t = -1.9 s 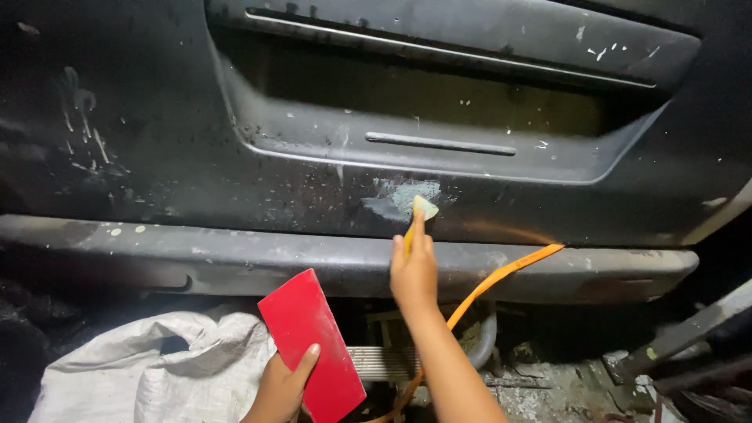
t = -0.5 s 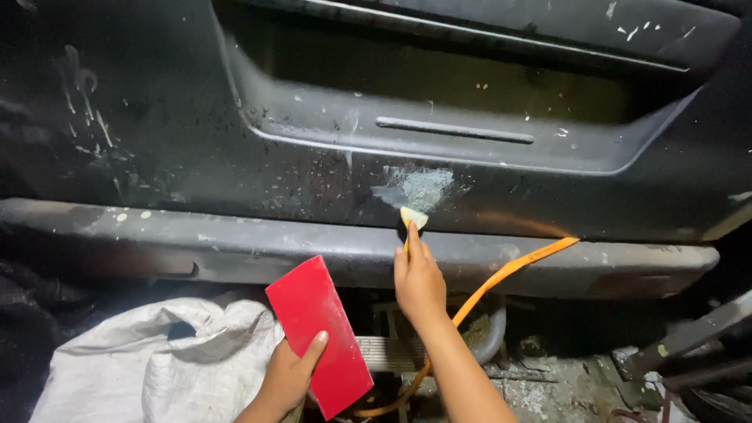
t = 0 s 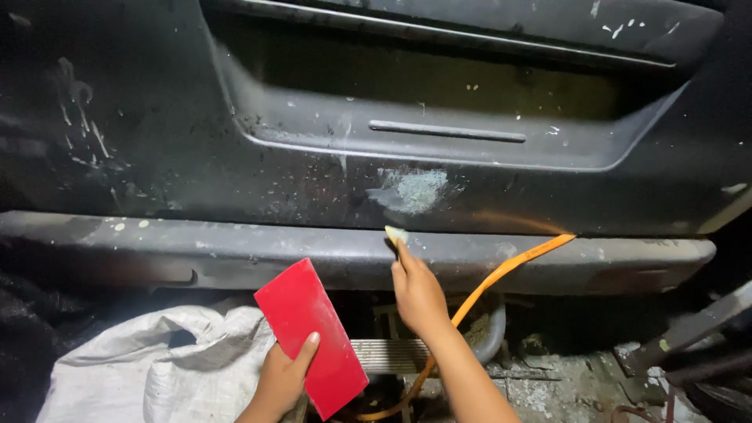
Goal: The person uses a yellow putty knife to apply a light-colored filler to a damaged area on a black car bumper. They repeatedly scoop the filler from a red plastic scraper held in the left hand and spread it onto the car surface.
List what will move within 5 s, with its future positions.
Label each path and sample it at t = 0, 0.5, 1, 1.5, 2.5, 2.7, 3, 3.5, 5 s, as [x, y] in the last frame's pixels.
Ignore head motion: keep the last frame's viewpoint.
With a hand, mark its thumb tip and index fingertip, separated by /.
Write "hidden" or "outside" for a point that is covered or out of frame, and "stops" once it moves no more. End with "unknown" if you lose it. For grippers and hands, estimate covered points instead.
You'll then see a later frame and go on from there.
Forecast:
red plastic scraper: [311, 337] [308, 329] [322, 341] [335, 361] [295, 331] [295, 331] [308, 340] [308, 338] [321, 348]
yellow putty knife: [397, 243] [382, 367] [385, 367] [386, 372] [393, 355] [386, 365] [380, 364] [403, 365] [417, 356]
left hand: [314, 336]/[320, 340] [313, 333]/[319, 340] [331, 348]/[335, 357] [345, 368]/[351, 382] [294, 333]/[300, 326] [299, 332]/[304, 326] [318, 347]/[321, 346] [312, 342]/[316, 339] [325, 353]/[331, 349]
right hand: [396, 263]/[400, 238] [390, 368]/[384, 367] [391, 367]/[386, 371] [391, 371]/[384, 375] [406, 370]/[395, 355] [399, 378]/[387, 359] [392, 378]/[382, 355] [412, 368]/[404, 362] [413, 363]/[405, 355]

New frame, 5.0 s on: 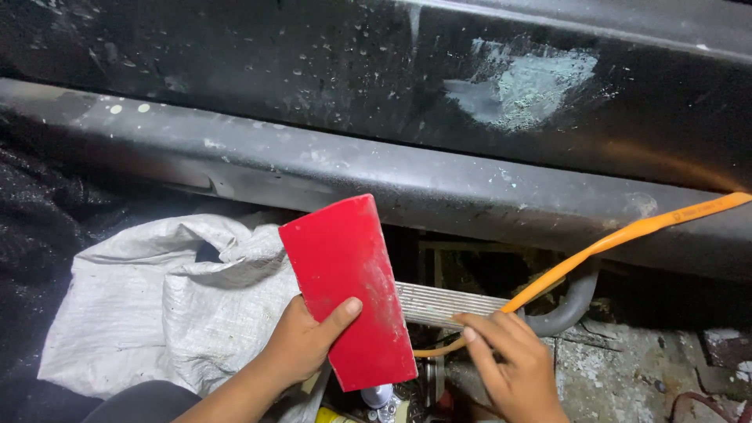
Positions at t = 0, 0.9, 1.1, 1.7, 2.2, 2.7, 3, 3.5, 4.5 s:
red plastic scraper: [350, 293] [349, 297] [366, 315] [374, 319] [370, 307] [366, 291] [366, 287] [360, 281] [356, 287]
yellow putty knife: [472, 325] [425, 325] [426, 325] [426, 327] [470, 301] [600, 141] [496, 164] [487, 168] [435, 327]
left hand: [355, 303]/[363, 294] [370, 318]/[373, 312] [382, 335]/[387, 321] [389, 344]/[386, 332] [379, 318]/[373, 344] [376, 298]/[377, 313] [374, 299]/[373, 314] [367, 291]/[371, 306] [362, 292]/[369, 290]
right hand: [467, 333]/[456, 320] [437, 330]/[425, 327] [437, 329]/[426, 336] [436, 328]/[431, 334] [485, 310]/[472, 307] [571, 165]/[605, 129] [476, 187]/[496, 162] [473, 202]/[483, 158] [443, 331]/[432, 329]

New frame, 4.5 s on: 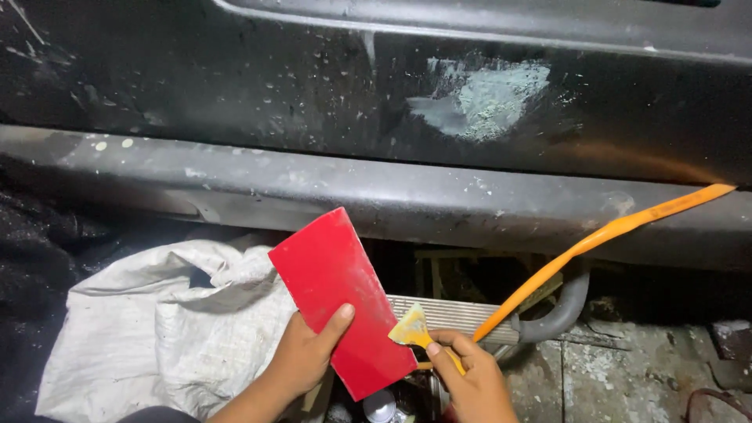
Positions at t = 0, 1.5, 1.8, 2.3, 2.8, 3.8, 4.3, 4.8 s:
red plastic scraper: [342, 303] [354, 311] [339, 295] [358, 319] [377, 357] [342, 305] [329, 298] [356, 325]
yellow putty knife: [424, 338] [436, 330] [446, 327] [424, 341] [466, 316] [466, 346] [433, 349] [425, 352]
left hand: [348, 308]/[357, 306] [367, 326]/[367, 321] [351, 315]/[356, 306] [371, 340]/[378, 328] [368, 355]/[387, 330] [346, 314]/[351, 329] [342, 317]/[351, 314] [372, 344]/[384, 339]
right hand: [432, 343]/[423, 340] [443, 343]/[439, 338] [453, 336]/[445, 337] [432, 346]/[424, 354] [466, 337]/[449, 332] [437, 358]/[437, 325] [435, 356]/[429, 347] [423, 357]/[428, 356]

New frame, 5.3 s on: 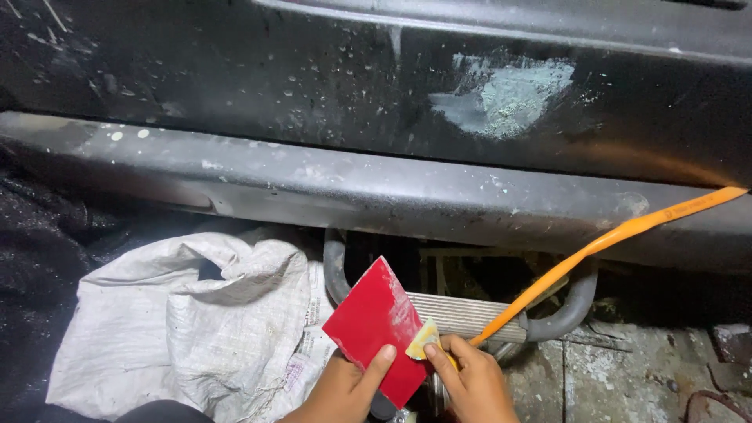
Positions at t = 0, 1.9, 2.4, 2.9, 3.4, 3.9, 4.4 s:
red plastic scraper: [377, 331] hidden hidden [440, 353] [371, 302] [356, 289] [363, 290]
yellow putty knife: [432, 347] [431, 346] [436, 336] [475, 312] [491, 267] [491, 168] [489, 161]
right hand: [429, 350]/[435, 361] [430, 342]/[428, 360] [437, 333]/[434, 352] [482, 310]/[464, 322] [494, 275]/[482, 277] [489, 174]/[479, 180] [487, 166]/[478, 173]

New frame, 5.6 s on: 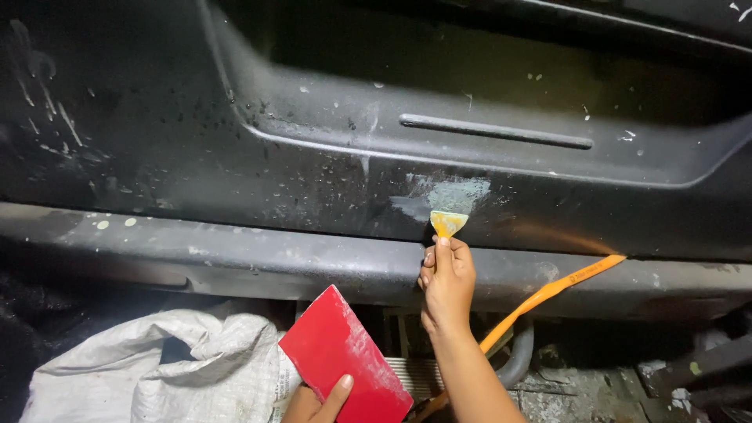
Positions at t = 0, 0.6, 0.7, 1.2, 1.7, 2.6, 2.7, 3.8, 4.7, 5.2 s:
red plastic scraper: [344, 361] [350, 363] [350, 364] [352, 365] [346, 369] [352, 382] stops
yellow putty knife: [444, 233] [450, 227] [450, 228] [523, 202] [449, 345] [413, 385] [422, 383] [415, 382] stops
right hand: [444, 240]/[436, 245] [449, 234]/[440, 238] [448, 233]/[440, 236] [517, 211]/[510, 213] [453, 348]/[446, 354] [418, 397]/[409, 375] [421, 395]/[414, 373] [417, 384]/[406, 371] [418, 393]/[408, 371] [414, 395]/[403, 368]

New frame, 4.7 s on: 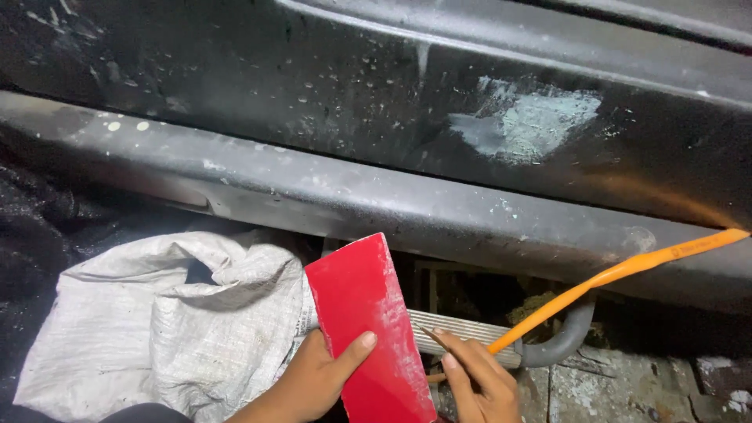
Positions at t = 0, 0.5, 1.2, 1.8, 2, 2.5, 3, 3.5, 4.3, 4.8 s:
red plastic scraper: [369, 333] [371, 336] [375, 339] [361, 327] [366, 331] [354, 309] [390, 335] [363, 322] [392, 325] [368, 328]
yellow putty knife: [444, 343] [443, 345] [428, 355] [438, 345] [426, 352] [449, 346] [443, 344] [433, 347] [449, 342] [429, 342]
left hand: [372, 336]/[381, 330] [377, 341]/[385, 333] [381, 363]/[363, 378] [380, 342]/[373, 360] [383, 343]/[382, 353] [373, 336]/[369, 342] [386, 369]/[372, 387] [372, 350]/[377, 330] [382, 362]/[379, 358] [380, 344]/[377, 354]
right hand: [445, 357]/[435, 330] [440, 358]/[430, 327] [437, 357]/[424, 365] [450, 361]/[438, 341] [437, 363]/[424, 342] [455, 352]/[445, 344] [455, 349]/[439, 352] [444, 359]/[432, 336] [457, 346]/[442, 350] [438, 357]/[427, 336]

